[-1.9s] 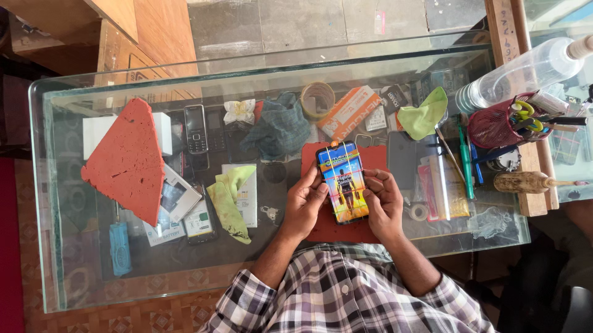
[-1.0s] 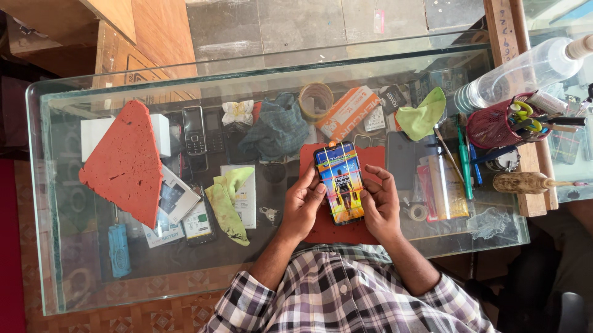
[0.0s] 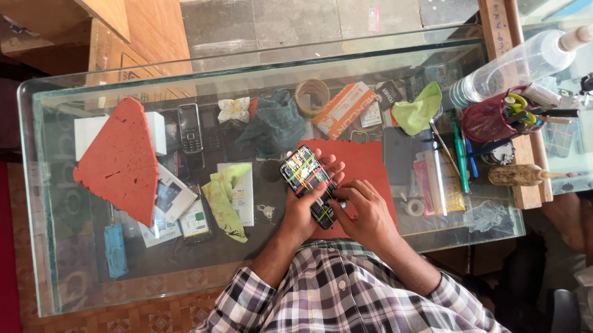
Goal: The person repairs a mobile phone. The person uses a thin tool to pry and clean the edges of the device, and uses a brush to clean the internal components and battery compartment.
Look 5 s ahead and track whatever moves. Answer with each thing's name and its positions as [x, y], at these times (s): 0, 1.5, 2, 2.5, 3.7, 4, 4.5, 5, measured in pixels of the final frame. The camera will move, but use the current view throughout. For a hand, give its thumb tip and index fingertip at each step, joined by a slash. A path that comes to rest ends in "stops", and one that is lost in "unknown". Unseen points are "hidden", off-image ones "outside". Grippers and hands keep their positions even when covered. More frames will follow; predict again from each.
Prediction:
smartphone with open back: [312, 185] [296, 179] [341, 209] [333, 205] [322, 204] [321, 202] [314, 196] [317, 187]
yellow rubber band: [308, 176] [319, 221] [364, 150] [338, 186] [423, 144] [415, 142] [408, 150] [408, 150]
green rubber band: [302, 167] [280, 161] [340, 182] [330, 180] [409, 161] [407, 175] [411, 174] [415, 174]
red rubber band: [309, 178] [291, 173] [341, 198] [326, 195] [321, 192] [320, 190] [312, 184] [314, 176]
red rubber band: hidden [303, 186] [342, 218] [331, 214] [321, 210] [322, 208] [316, 203] [318, 193]
green rubber band: [323, 214] [319, 199] [342, 237] [334, 231] [322, 230] [324, 227] [320, 221] [322, 214]
left hand: [324, 182]/[318, 151] [252, 174]/[299, 149] [312, 178]/[358, 187] [309, 172]/[339, 162] [294, 166]/[336, 161] [290, 167]/[333, 166] [281, 166]/[326, 159] [286, 161]/[328, 157]
right hand: [332, 205]/[336, 194] [346, 245]/[345, 242] [370, 159]/[363, 157] [335, 199]/[337, 189] [420, 150]/[422, 144] [413, 155]/[410, 145] [388, 175]/[399, 170] [359, 183]/[363, 170]

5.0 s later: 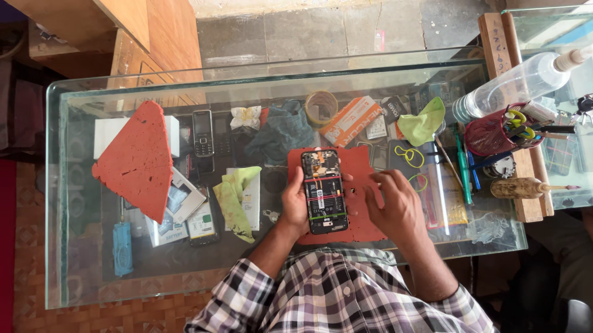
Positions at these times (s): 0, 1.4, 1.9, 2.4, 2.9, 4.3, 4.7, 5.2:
smartphone with open back: [324, 191] [337, 207] [332, 201] [333, 198] [333, 191] [313, 181] [324, 187] [324, 188]
red rubber band: [322, 180] [344, 194] [348, 184] [365, 148] [371, 142] stops
red rubber band: [325, 198] [338, 208] [330, 210] [332, 204] [330, 197] [373, 149] stops
green rubber band: [328, 218] [331, 226] [323, 229] [327, 223] [332, 216] [323, 205] [326, 216] [326, 216]
left hand: [296, 165]/[336, 164] [327, 178]/[354, 193] [313, 169]/[358, 178] [309, 164]/[342, 169] [306, 168]/[341, 173] [280, 164]/[325, 157] [300, 167]/[336, 164] [298, 164]/[339, 167]
right hand: [366, 190]/[370, 177] [343, 179]/[348, 179] [366, 168]/[371, 169] [368, 152]/[372, 144] [337, 204]/[338, 195] [355, 214]/[354, 208] [337, 218]/[336, 206] [338, 217]/[338, 209]

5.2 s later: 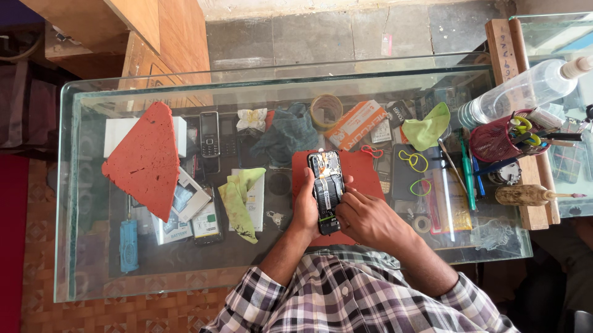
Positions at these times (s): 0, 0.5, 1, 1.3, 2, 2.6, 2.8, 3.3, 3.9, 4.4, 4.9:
smartphone with open back: [328, 192] [317, 188] [318, 193] [320, 195] [321, 200] [322, 199] [321, 201] [320, 200] [323, 199] [322, 201] [311, 198]
square red work mat: [340, 197] [340, 197] [340, 197] [340, 197] [325, 204] stops
yellow rubber band: [413, 161] [413, 161] [413, 161] [413, 161] [413, 161] [394, 148] [394, 131] stops
red rubber band: [372, 152] [372, 152] [372, 152] [372, 152] [372, 152] [372, 152] [372, 152] [372, 150] [395, 146] stops
green rubber band: [330, 220] [330, 217] [409, 156] [394, 150] [395, 149] [388, 146] [381, 133] stops
left hand: [303, 168]/[343, 172] [285, 171]/[324, 165] [318, 176]/[320, 160] [320, 179]/[322, 160] [325, 181]/[324, 171] [323, 183]/[319, 179] [322, 183]/[320, 179] [318, 183]/[318, 176] [320, 185]/[312, 184] [320, 180]/[305, 161] [305, 181]/[290, 162]
right hand: [342, 221]/[342, 213] [349, 226]/[350, 218] [404, 168]/[410, 167] [399, 162]/[396, 152] [363, 194]/[369, 175] [391, 159]/[399, 146] [384, 157]/[383, 143] [371, 160]/[364, 151] [394, 193]/[394, 192] [462, 183]/[466, 177] [449, 185]/[457, 195]

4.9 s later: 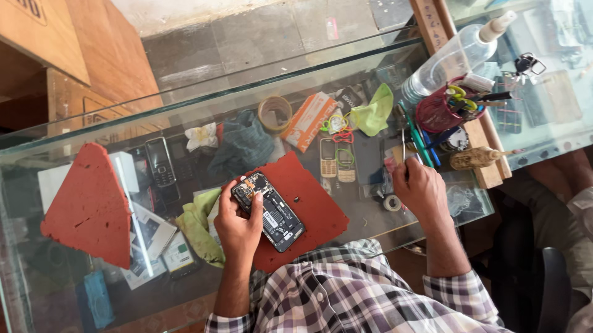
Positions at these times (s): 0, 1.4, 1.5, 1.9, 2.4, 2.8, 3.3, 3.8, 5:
smartphone with open back: [269, 211] [278, 206] [278, 206] [278, 204] [278, 204] [278, 203] [277, 204] stops
thin metal pry tool: [404, 151] [352, 242] [357, 252] [340, 254] [343, 255] [336, 254] [337, 252] [333, 240] [320, 229]
square red work mat: [284, 211] [289, 200] stops
left hand: [258, 195]/[238, 180] [273, 187]/[248, 172] stops
right hand: [399, 164]/[407, 172] [330, 224]/[326, 217] [328, 229]/[326, 222] [322, 231]/[322, 225] [326, 230]/[324, 224] [320, 230]/[319, 221] [318, 226]/[317, 219] [308, 212]/[306, 205] [296, 204]/[301, 200]

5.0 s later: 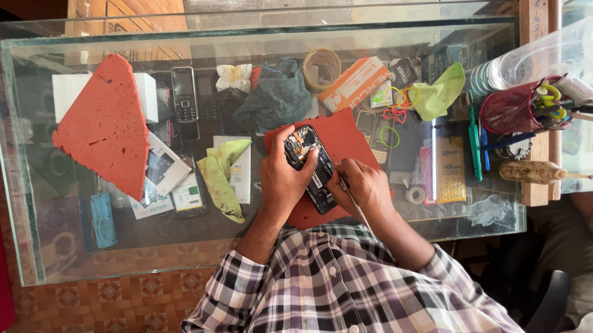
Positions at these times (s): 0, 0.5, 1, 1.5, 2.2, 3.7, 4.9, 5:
smartphone with open back: [312, 169] [316, 167] [314, 165] [314, 166] [315, 169] [307, 191] stops
thin metal pry tool: [356, 204] [377, 230] [371, 230] [370, 232] [375, 231] [366, 216] stops
left hand: [316, 149]/[293, 125] [317, 147]/[295, 125] [316, 147]/[294, 125] [316, 147]/[294, 125] [317, 149]/[287, 125] [323, 210]/[286, 177] stops
right hand: [333, 173]/[340, 170] [350, 194]/[351, 189] [346, 194]/[350, 190] [347, 198]/[352, 193] [347, 195]/[352, 191] [349, 185]/[349, 178] stops

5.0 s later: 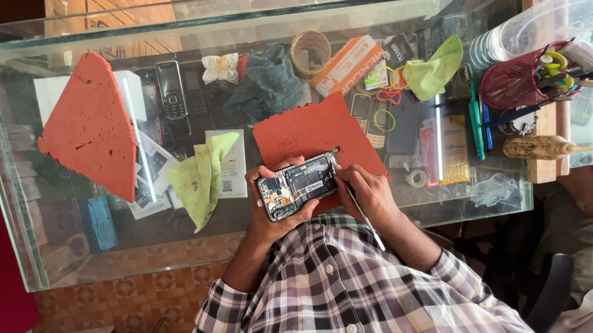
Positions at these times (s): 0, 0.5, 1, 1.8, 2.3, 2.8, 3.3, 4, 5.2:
thin metal pry tool: [361, 212] [368, 207] [364, 207] [365, 201] [372, 193] [374, 196] [360, 195] [362, 193] [365, 192]
right hand: [338, 179]/[340, 171] [338, 175]/[340, 168] [338, 177]/[341, 171] [338, 169]/[338, 162] [341, 162]/[342, 158] [351, 175]/[353, 169] [341, 171]/[344, 167] [335, 163]/[338, 158] [337, 162]/[342, 158]

